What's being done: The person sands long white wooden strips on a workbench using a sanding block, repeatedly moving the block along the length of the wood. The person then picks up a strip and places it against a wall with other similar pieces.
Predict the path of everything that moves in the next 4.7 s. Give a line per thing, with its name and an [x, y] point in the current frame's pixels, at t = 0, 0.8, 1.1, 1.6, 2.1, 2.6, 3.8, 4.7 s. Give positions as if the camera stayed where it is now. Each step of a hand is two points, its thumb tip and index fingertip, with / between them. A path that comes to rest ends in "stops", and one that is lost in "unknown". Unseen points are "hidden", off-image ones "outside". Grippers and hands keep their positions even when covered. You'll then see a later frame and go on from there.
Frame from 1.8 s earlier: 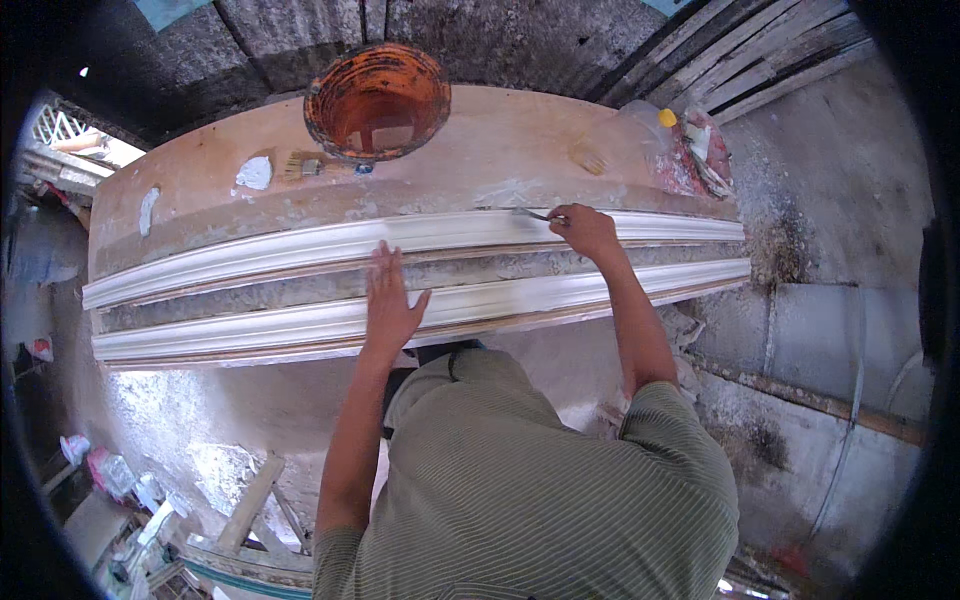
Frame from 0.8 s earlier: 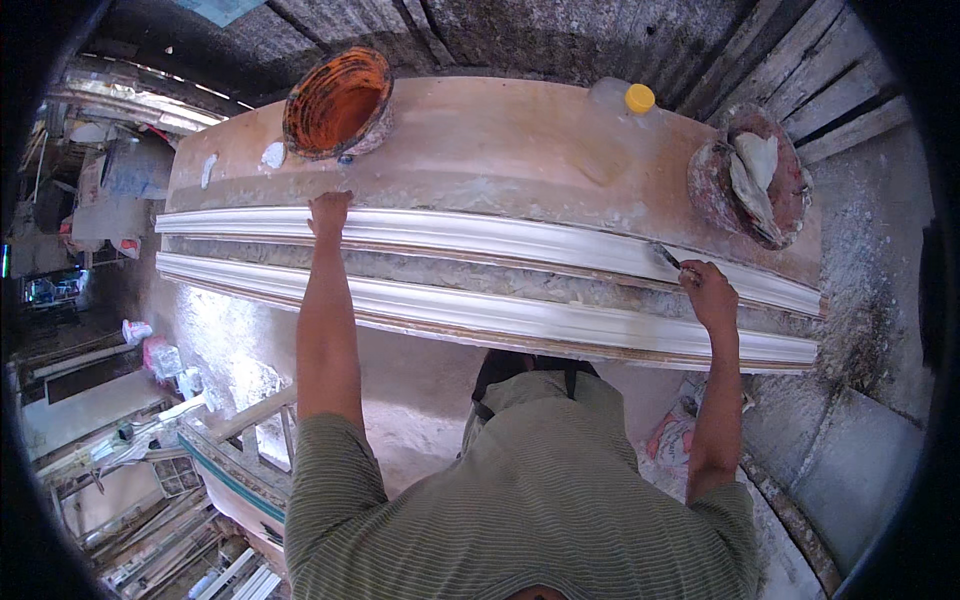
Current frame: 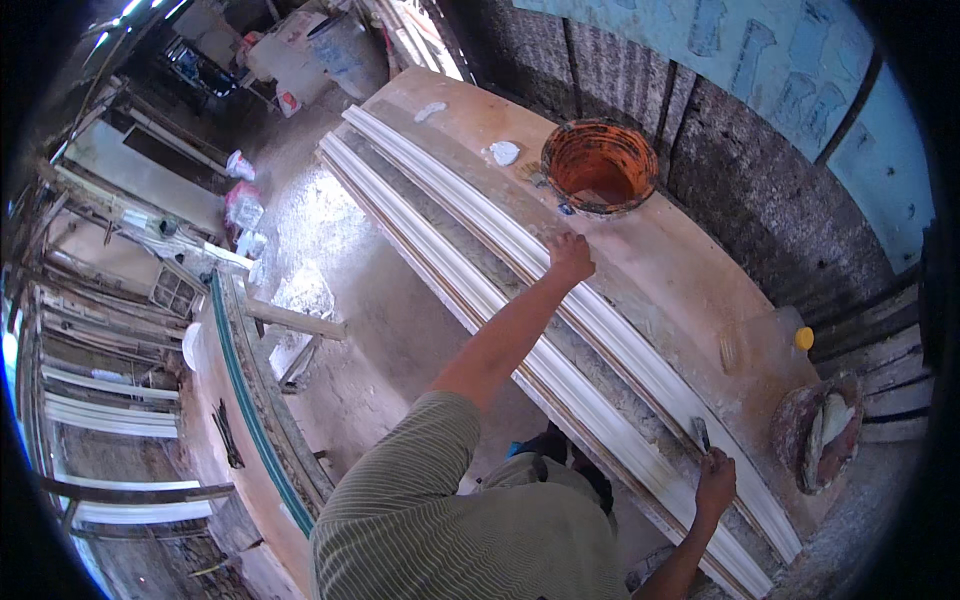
metal putty knife: [702, 438] [729, 475] [741, 489] [765, 489] [784, 529] [782, 515] [603, 357] [451, 192]
left hand: [590, 264]/[578, 242] [626, 296]/[628, 280] [651, 408]/[660, 399] [709, 485]/[724, 455] [703, 478]/[715, 448] [696, 497]/[711, 467] [486, 482]/[481, 467] [370, 330]/[372, 322]
right hand: [705, 461]/[715, 450] [730, 493]/[741, 489] [738, 512]/[744, 506] [763, 508]/[767, 499] [782, 542]/[785, 536] [779, 526]/[785, 516] [607, 377]/[614, 361] [454, 202]/[462, 195]

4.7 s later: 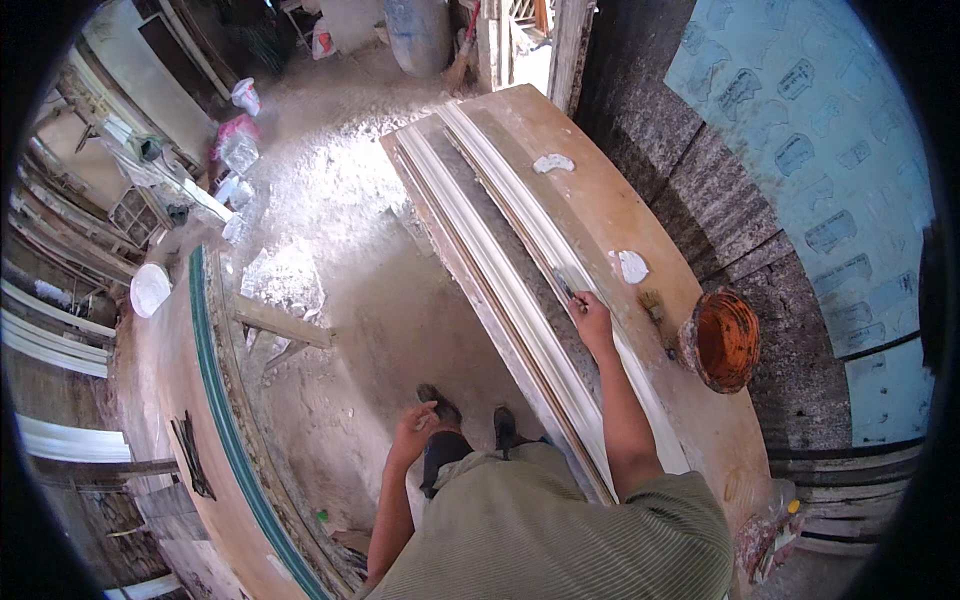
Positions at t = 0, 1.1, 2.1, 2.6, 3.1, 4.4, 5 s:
metal putty knife: [567, 288] [487, 187] [472, 137] [460, 139] [485, 195] [659, 445] [693, 515]
left hand: [435, 419]/[433, 407] [390, 232]/[396, 229] [406, 154]/[414, 157] [441, 157]/[451, 155] [472, 193]/[491, 193] [652, 430]/[660, 429] [690, 509]/[695, 502]
right hand: [570, 303]/[576, 295] [488, 199]/[498, 196] [466, 135]/[474, 129] [462, 168]/[480, 160] [481, 320]/[494, 325] [409, 469]/[407, 473] [420, 538]/[420, 531]

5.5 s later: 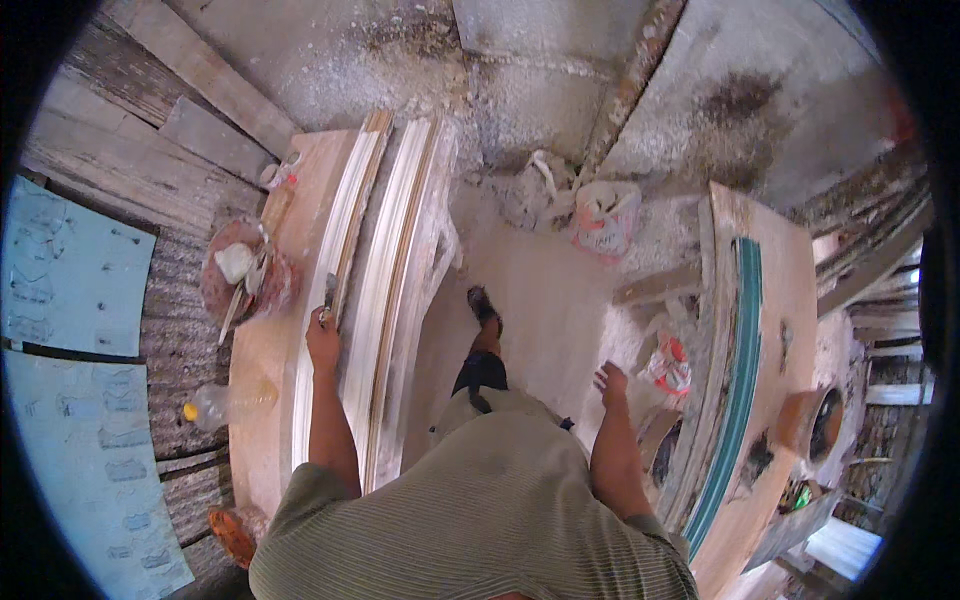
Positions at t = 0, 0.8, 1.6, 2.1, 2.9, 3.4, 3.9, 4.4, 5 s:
metal putty knife: [329, 294] [454, 146] [425, 146] [412, 167] [392, 204] [362, 320] [327, 407] [347, 436] [338, 497]
left hand: [330, 315]/[324, 308] [439, 141]/[427, 129] [408, 137]/[406, 139] [420, 81]/[397, 70] [425, 257]/[392, 269] [414, 362]/[397, 374] [449, 442]/[438, 453] [433, 482]/[424, 490] [451, 561]/[443, 564]
right hand: [607, 363]/[604, 361] [464, 136]/[462, 142] [457, 142]/[438, 136] [447, 115]/[436, 113] [401, 190]/[390, 198] [371, 305]/[362, 310] [333, 399]/[328, 398] [350, 422]/[344, 425] [342, 499]/[336, 499]

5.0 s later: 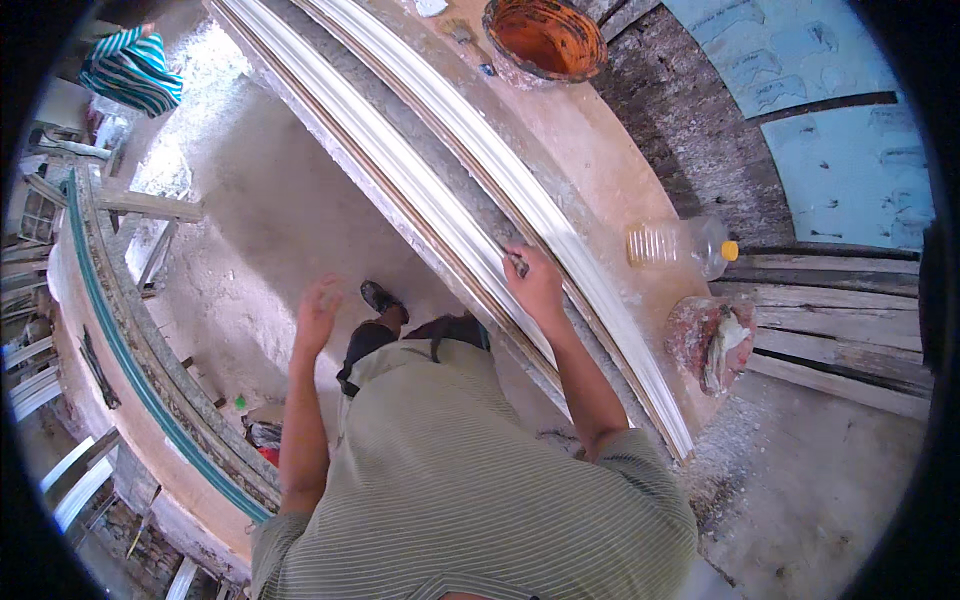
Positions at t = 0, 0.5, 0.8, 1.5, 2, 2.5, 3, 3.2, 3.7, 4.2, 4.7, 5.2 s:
metal putty knife: [511, 256] [487, 224] [458, 204] [366, 101] [343, 78] [299, 37] outside outside outside [257, 8] [241, 9] [238, 18]
left hand: [340, 296]/[339, 281] [321, 254]/[321, 239] [326, 229]/[328, 215] [290, 157]/[293, 130] [300, 112]/[310, 74] [280, 100]/[300, 66] [249, 65]/[267, 45] [234, 44]/[250, 27] [209, 14]/[214, 10] outside outside outside
right hand: [507, 261]/[510, 248] [485, 233]/[490, 221] [465, 218]/[469, 208] [373, 113]/[378, 105] [345, 84]/[354, 78] [298, 42]/[307, 37] outside outside outside [250, 16]/[260, 10] [237, 17]/[244, 10] [234, 22]/[243, 22]

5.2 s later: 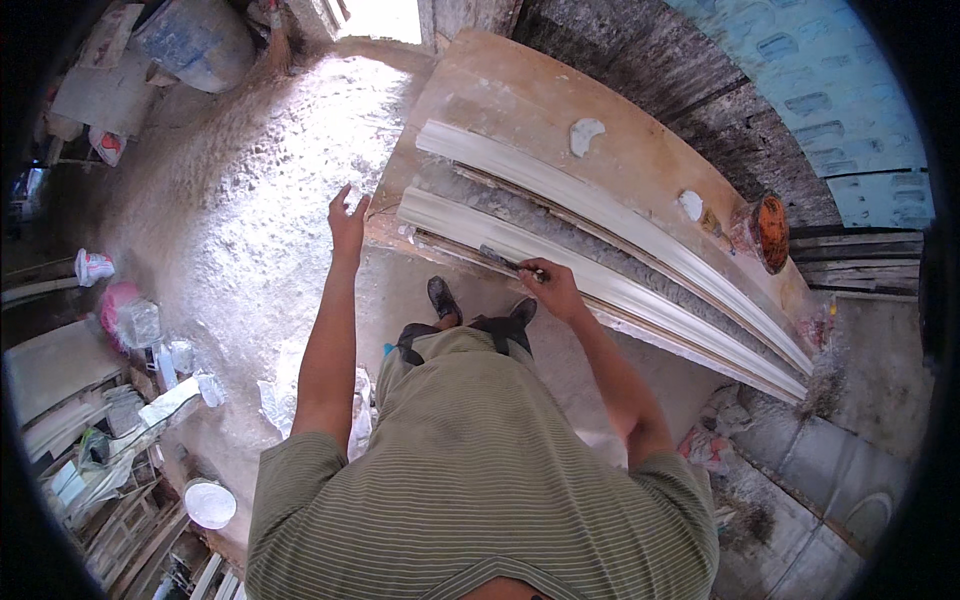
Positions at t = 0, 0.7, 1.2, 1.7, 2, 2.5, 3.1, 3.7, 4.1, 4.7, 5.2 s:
metal putty knife: [504, 261] [409, 218] [468, 246] [604, 297] [661, 319] [719, 338] [761, 365] [782, 378] [793, 388] [800, 384] [802, 392]
left hand: [365, 198]/[355, 191] [395, 241]/[401, 230] [458, 251]/[463, 240] [592, 298]/[593, 285] [652, 318]/[653, 307] [711, 338]/[711, 329] [756, 363]/[755, 358] [778, 377]/[778, 371] [790, 387]/[789, 381] [799, 384]/[795, 383] [798, 397]/[795, 394]
right hand: [522, 276]/[521, 266] [473, 267]/[480, 238] [607, 365]/[610, 360] [577, 412]/[578, 407] [543, 464]/[543, 462] [502, 448]/[501, 446] [630, 463]/[626, 461] [658, 476]/[655, 471] [684, 469]/[681, 464] [722, 454]/[719, 452] [790, 401]/[789, 399]

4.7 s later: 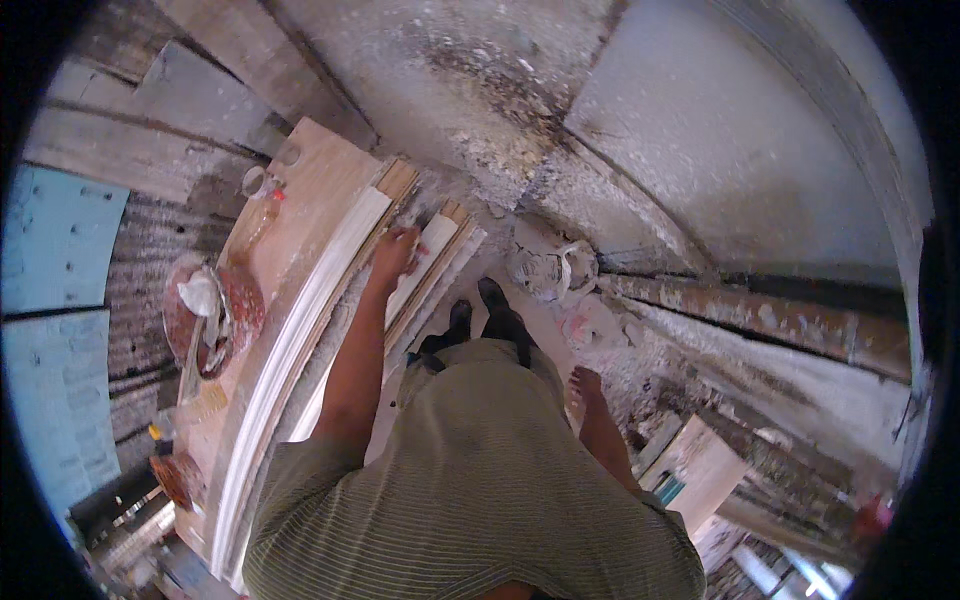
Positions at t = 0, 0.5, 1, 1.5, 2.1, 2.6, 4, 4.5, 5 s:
metal putty knife: [413, 232] [416, 256] [372, 350] [326, 413] [254, 456] [225, 485] [211, 450] stops
long white molding strip: [258, 420] [258, 420] [258, 420] [258, 420] [258, 420] [258, 420] [259, 466] [253, 481] [275, 464]
left hand: [416, 231]/[418, 237] [421, 280]/[422, 275] [393, 364]/[390, 355] [346, 427]/[329, 418] [333, 540]/[328, 536] [293, 560]/[293, 555] [235, 520]/[222, 516] [223, 525]/[231, 530] [229, 535]/[232, 537]
right hand: [576, 366]/[571, 365] [482, 234]/[484, 227] [460, 178]/[460, 174] [335, 400]/[331, 387] [271, 453]/[257, 447] [232, 489]/[228, 479] [248, 478]/[234, 462] [251, 479]/[237, 469] [286, 421]/[278, 413]

